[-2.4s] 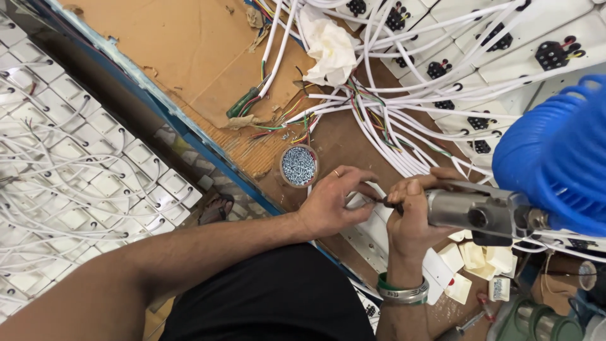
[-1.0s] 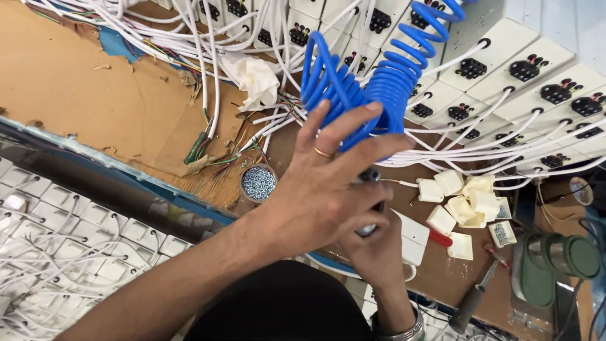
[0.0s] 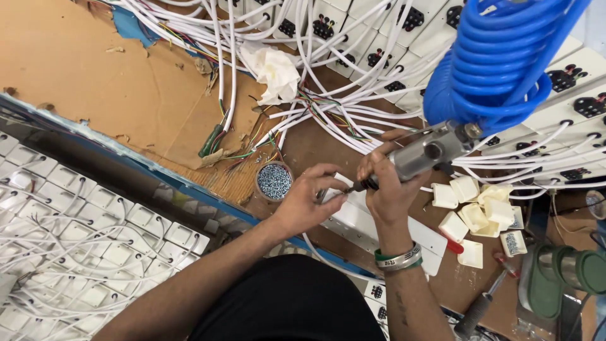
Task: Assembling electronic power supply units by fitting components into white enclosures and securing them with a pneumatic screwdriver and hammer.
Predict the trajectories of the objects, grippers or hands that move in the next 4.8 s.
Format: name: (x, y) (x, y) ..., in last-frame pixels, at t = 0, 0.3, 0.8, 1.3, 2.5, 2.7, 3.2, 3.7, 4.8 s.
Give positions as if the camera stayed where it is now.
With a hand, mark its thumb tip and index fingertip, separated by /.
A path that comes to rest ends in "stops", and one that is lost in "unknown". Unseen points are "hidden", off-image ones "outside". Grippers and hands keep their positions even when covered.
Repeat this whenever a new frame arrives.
silver pneumatic screwdriver with blue coiled hose: (421, 154) (400, 157) (431, 161) (485, 200) (435, 200) (432, 201) (487, 220) (500, 225) (481, 211)
white power supply enclosure with cable: (374, 223) (373, 223) (370, 220) (358, 212) stops
left hand: (343, 201)/(344, 190) (343, 202)/(348, 189) (343, 197)/(343, 190) (279, 186)/(278, 174) (268, 188)/(266, 185) (272, 190)/(270, 191) (338, 229)/(339, 223) (343, 230)/(348, 223) (346, 229)/(353, 213)
right hand: (375, 154)/(391, 133) (357, 166)/(363, 147) (378, 162)/(395, 137) (429, 193)/(454, 164) (394, 208)/(402, 186) (390, 207)/(398, 187) (437, 208)/(461, 185) (451, 213)/(475, 189) (430, 204)/(450, 187)

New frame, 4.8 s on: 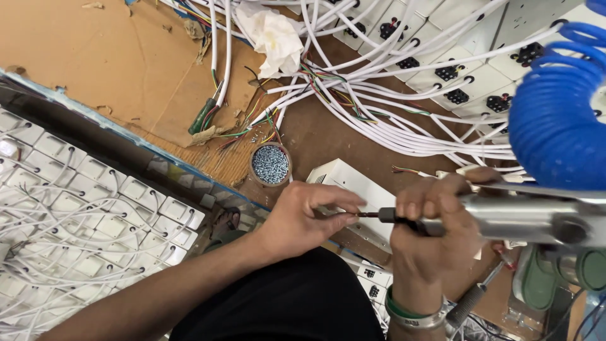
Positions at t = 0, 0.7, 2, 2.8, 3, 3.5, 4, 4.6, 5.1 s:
silver pneumatic screwdriver with blue coiled hose: (507, 218) (435, 169) (427, 176) (430, 173) (428, 171) (431, 175) (415, 235) (422, 250) (459, 279)
white power supply enclosure with cable: (369, 197) (373, 214) (367, 213) (368, 220) (368, 219) (366, 219) (398, 231) stops
left hand: (352, 220)/(360, 204) (347, 192)/(344, 146) (346, 193)/(341, 143) (350, 197)/(346, 147) (349, 197)/(347, 147) (349, 204)/(352, 158) (400, 238)/(418, 180) (417, 267)/(406, 248) (463, 296)/(449, 284)
right hand: (449, 204)/(474, 186) (378, 158)/(398, 137) (374, 163)/(389, 153) (374, 162)/(391, 146) (373, 162)/(390, 147) (383, 160)/(407, 143) (373, 238)/(379, 231) (379, 250)/(379, 245) (416, 274)/(426, 277)

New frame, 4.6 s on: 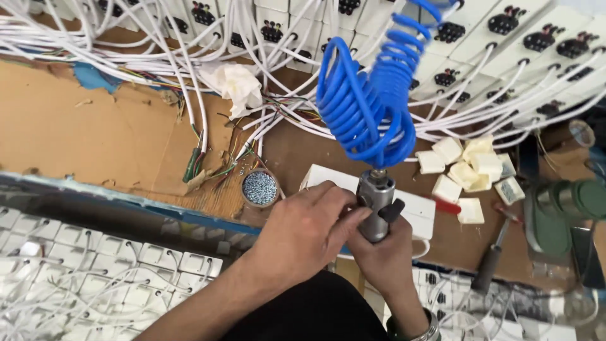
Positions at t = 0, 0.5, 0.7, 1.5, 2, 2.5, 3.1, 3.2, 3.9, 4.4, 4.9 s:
silver pneumatic screwdriver with blue coiled hose: (375, 208) (427, 227) (448, 231) (486, 233) (538, 258) (578, 283) (576, 256) (573, 253) (535, 218) (493, 199) (490, 201)
white power supply enclosure with cable: (358, 194) (358, 194) (358, 194) (358, 194) (358, 194) (358, 194) (358, 194) (358, 194) (362, 213) stops
left hand: (362, 219)/(348, 206) (426, 237)/(408, 230) (450, 241)/(430, 235) (372, 208)/(357, 191) (248, 196)/(249, 200) (292, 202)/(292, 195) (401, 268)/(404, 259) (402, 268)/(405, 260) (420, 244)/(421, 234) (420, 236)/(423, 224) (419, 234)/(424, 222)
right hand: (348, 226)/(350, 222) (395, 239)/(407, 239) (414, 243)/(424, 240) (439, 243)/(447, 226) (483, 252)/(509, 233) (508, 260)/(534, 247) (520, 241)/(524, 211) (515, 237)/(519, 215) (474, 206)/(492, 187) (451, 196)/(461, 179) (447, 198)/(456, 181)

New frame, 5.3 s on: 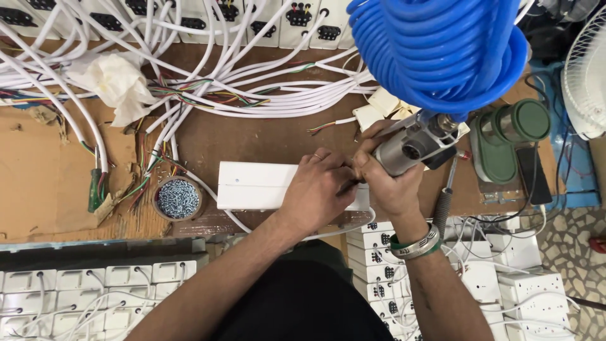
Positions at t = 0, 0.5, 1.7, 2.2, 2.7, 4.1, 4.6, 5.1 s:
silver pneumatic screwdriver with blue coiled hose: (405, 149) (406, 148) (408, 149) (402, 152) (415, 155) (386, 185) (358, 175) (358, 175)
white power supply enclosure with cable: (286, 187) (287, 187) (279, 190) (277, 190) (279, 190) (298, 192) (298, 206) (292, 232)
left hand: (350, 192)/(352, 180) (350, 191)/(353, 182) (344, 201)/(344, 185) (346, 195)/(346, 183) (344, 195)/(344, 182) (269, 212)/(249, 165) (262, 240)/(201, 188) (210, 216)/(235, 229)
right hand: (362, 154)/(373, 129) (362, 156)/(370, 133) (364, 157)/(381, 127) (357, 158)/(376, 129) (369, 157)/(385, 134) (376, 197)/(396, 182) (364, 187)/(369, 180) (348, 199)/(335, 210)

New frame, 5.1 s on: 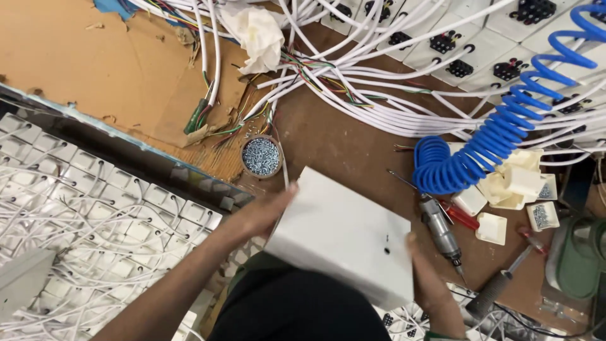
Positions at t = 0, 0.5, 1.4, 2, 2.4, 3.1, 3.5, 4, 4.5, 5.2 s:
white power supply enclosure with cable: (346, 237) (377, 213) (388, 202) (380, 194) (379, 200) (383, 201) (382, 200) (384, 200) (384, 199) (408, 213)
red-headed hammer with black grip: (504, 275) (504, 275) (504, 275) (504, 275) (508, 280) (426, 288) (428, 289) (426, 289) (499, 284) (522, 279)
left hand: (294, 186)/(299, 208) (321, 222)/(323, 154) (332, 137)/(340, 146) (394, 248)/(402, 181) (397, 253)/(398, 177) (404, 249)/(402, 178) (403, 247)/(402, 178) (402, 244)/(402, 181) (403, 245)/(400, 181) (408, 243)/(425, 196)
right hand: (413, 235)/(387, 237) (395, 259)/(411, 235) (391, 246)/(440, 214) (441, 241)/(462, 220) (491, 269)/(495, 277) (431, 276)/(394, 287) (430, 272)/(395, 287) (430, 272)/(395, 289) (461, 286)/(480, 289) (431, 249)/(442, 239)

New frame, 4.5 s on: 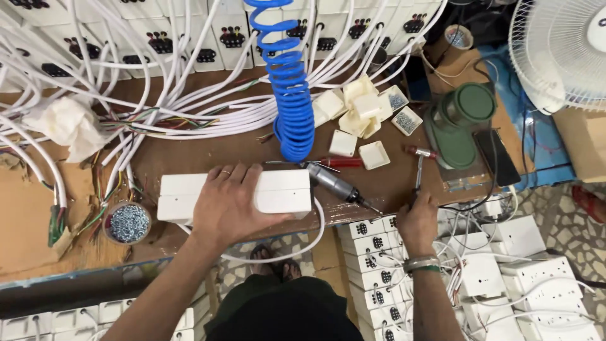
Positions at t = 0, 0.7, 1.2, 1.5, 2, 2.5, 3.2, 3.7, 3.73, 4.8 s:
silver pneumatic screwdriver with blue coiled hose: (333, 183) (335, 181) (392, 184) (414, 158) (402, 149) (361, 210) (348, 219) (350, 215) (350, 216) (344, 211)
white power supply enclosure with cable: (235, 195) (246, 195) (230, 207) (230, 207) (230, 207) (230, 207) (219, 212) (218, 209) (218, 209) (209, 210)
red-headed hammer with black grip: (418, 185) (395, 175) stops
left hand: (290, 217)/(254, 169) (286, 213)/(256, 171) (397, 212)/(386, 167) (408, 189)/(393, 152) (415, 182)/(390, 144) (306, 217)/(300, 202) (292, 223)/(298, 215) (290, 222)/(296, 212) stops
right hand: (405, 205)/(420, 197) (341, 198)/(347, 184) (405, 200)/(404, 178) (439, 196)/(432, 171) (404, 161)/(370, 141) (369, 220)/(352, 195) (358, 230)/(339, 207) (361, 225)/(340, 205) (361, 224)/(340, 206) (359, 224)/(339, 211)

